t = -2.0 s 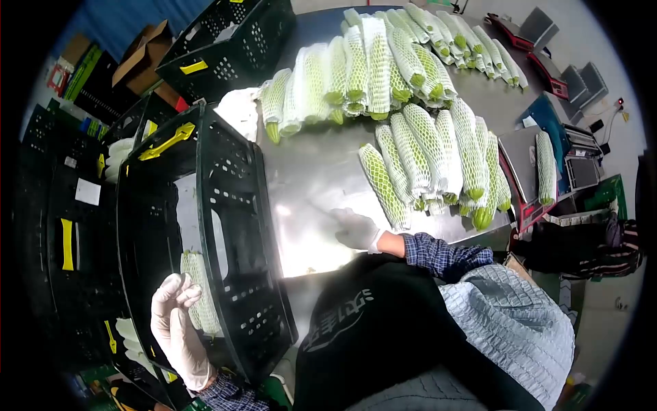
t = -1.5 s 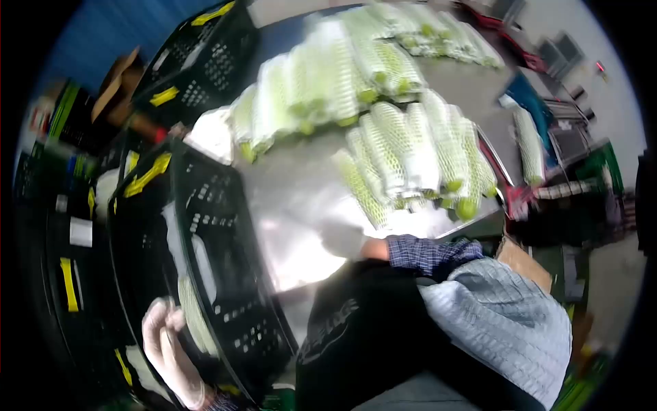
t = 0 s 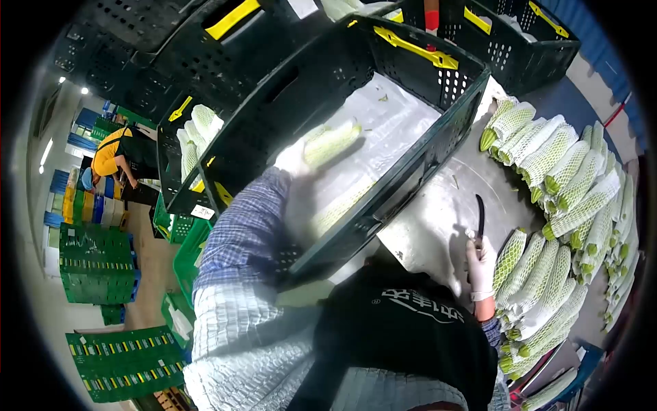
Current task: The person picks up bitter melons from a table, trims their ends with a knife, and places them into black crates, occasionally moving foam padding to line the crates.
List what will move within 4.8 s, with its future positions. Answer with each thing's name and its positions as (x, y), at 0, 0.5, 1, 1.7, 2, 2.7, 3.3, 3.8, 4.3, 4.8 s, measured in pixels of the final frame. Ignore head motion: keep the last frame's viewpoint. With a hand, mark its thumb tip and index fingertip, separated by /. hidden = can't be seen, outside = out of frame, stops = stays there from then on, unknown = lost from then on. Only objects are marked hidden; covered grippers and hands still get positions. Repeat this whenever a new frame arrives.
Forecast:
curved knife: (479, 219) (337, 131) (290, 209) (255, 274) (269, 251) (418, 129) (283, 189) (313, 164) (346, 138) (352, 165)
bitter melon in foam net: (328, 146) (329, 118) (292, 122) (179, 166) (264, 131) (225, 146) (273, 152) (292, 163) (289, 155) (281, 166)
left hand: (315, 171)/(307, 148) (328, 176)/(310, 122) (315, 199)/(306, 129) (210, 192)/(230, 124) (268, 151)/(237, 120) (217, 136)/(230, 117) (238, 138)/(289, 127) (253, 142)/(286, 129) (261, 137)/(291, 124) (242, 127)/(277, 111)
right hand: (469, 240)/(467, 235) (382, 142)/(404, 43) (279, 242)/(238, 191) (257, 259)/(212, 237) (302, 231)/(265, 215) (386, 162)/(373, 128) (334, 174)/(299, 131) (449, 91)/(448, 65) (320, 177)/(324, 159) (313, 209)/(308, 185)

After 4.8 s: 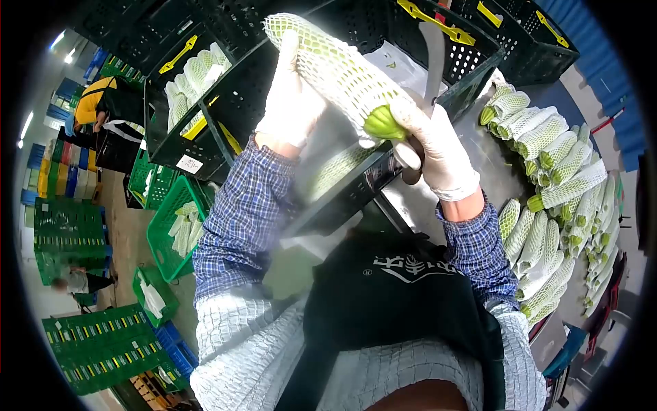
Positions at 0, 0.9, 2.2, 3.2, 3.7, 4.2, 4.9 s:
curved knife: (433, 74) (406, 104) (570, 324) hidden hidden hidden (448, 20)
bitter melon in foam net: (337, 78) (343, 88) (575, 282) hidden hidden hidden hidden
bitter melon in foam net: hidden hidden (310, 105) (310, 105) (314, 97) (316, 103) (431, 20)
left hand: (293, 38)/(325, 37) (321, 48)/(330, 37) (338, 67)/(360, 67) (327, 79)/(331, 84) (312, 109)/(296, 102) (306, 126)/(297, 107) (449, 90)/(427, 34)
right hand: (395, 107)/(371, 96) (378, 152)/(368, 102) (558, 311)/(564, 302) (569, 269)/(571, 268) (599, 248)/(605, 242) (574, 219)/(574, 209) (451, 38)/outside

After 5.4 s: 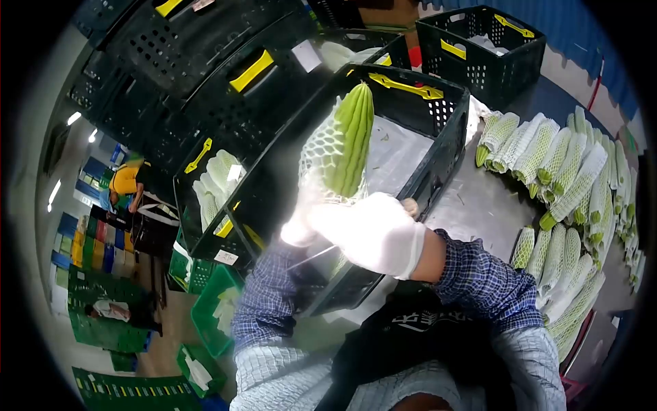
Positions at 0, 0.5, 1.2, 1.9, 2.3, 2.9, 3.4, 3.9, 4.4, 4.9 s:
curved knife: (316, 256) (300, 269) (345, 185) (410, 140) (388, 155) (388, 161) (305, 192) (307, 250) (302, 276) hidden
bitter melon in foam net: (341, 146) (282, 151) (196, 249) hidden hidden hidden hidden hidden hidden hidden
bitter melon in foam net: (360, 244) (360, 244) (360, 244) (360, 244) (365, 239) (324, 176) (311, 139) (288, 162) (329, 179) (325, 182)
left hand: (355, 197)/(339, 155) (293, 163)/(308, 135) (172, 254)/(180, 224) (229, 206)/(229, 195) (364, 245)/(366, 234) (335, 188)/(336, 175) (333, 191)/(326, 156) (303, 209)/(307, 162) (324, 198)/(301, 163) (312, 186)/(299, 160)
right hand: (334, 240)/(308, 213) (321, 243)/(292, 222) (346, 190)/(322, 162) (399, 155)/(405, 137) (399, 165)/(399, 147) (401, 166)/(399, 150) (323, 157)/(299, 116) (325, 209)/(290, 191) (320, 241)/(289, 231) (334, 244)/(303, 241)

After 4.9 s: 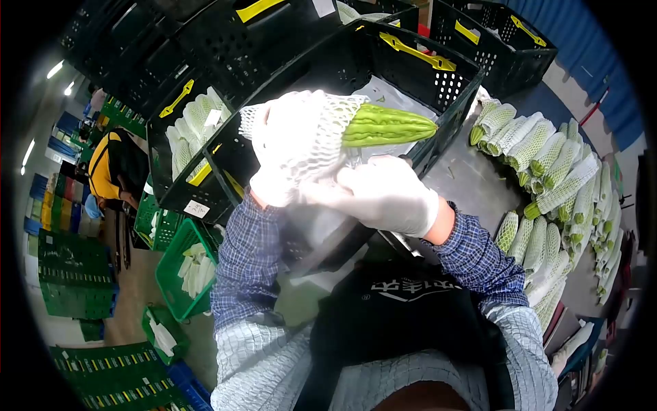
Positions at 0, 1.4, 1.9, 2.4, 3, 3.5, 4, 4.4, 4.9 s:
curved knife: hidden (429, 55) (582, 225) (598, 275) hidden hidden (572, 240) (570, 239) (460, 63)
bitter melon in foam net: (339, 123) (312, 118) (546, 173) (592, 269) hidden hidden hidden hidden hidden
bitter melon in foam net: (415, 151) (415, 151) (415, 151) (415, 151) (415, 151) (415, 151) (421, 145) (390, 99) (399, 89)
left hand: (322, 126)/(317, 92) (287, 103)/(306, 90) (385, 136)/(385, 92) (366, 104)/(363, 101) (351, 135)/(345, 130) (402, 157)/(401, 154) (428, 149)/(422, 143) (378, 96)/(392, 99) (370, 48)/(392, 52)
right hand: (348, 192)/(314, 184) (398, 83)/(402, 62) (550, 216)/(527, 160) (591, 268)/(592, 272) (586, 274)/(589, 278) (590, 245)/(595, 231) (571, 242)/(573, 225) (564, 251)/(567, 234) (455, 122)/(456, 64)

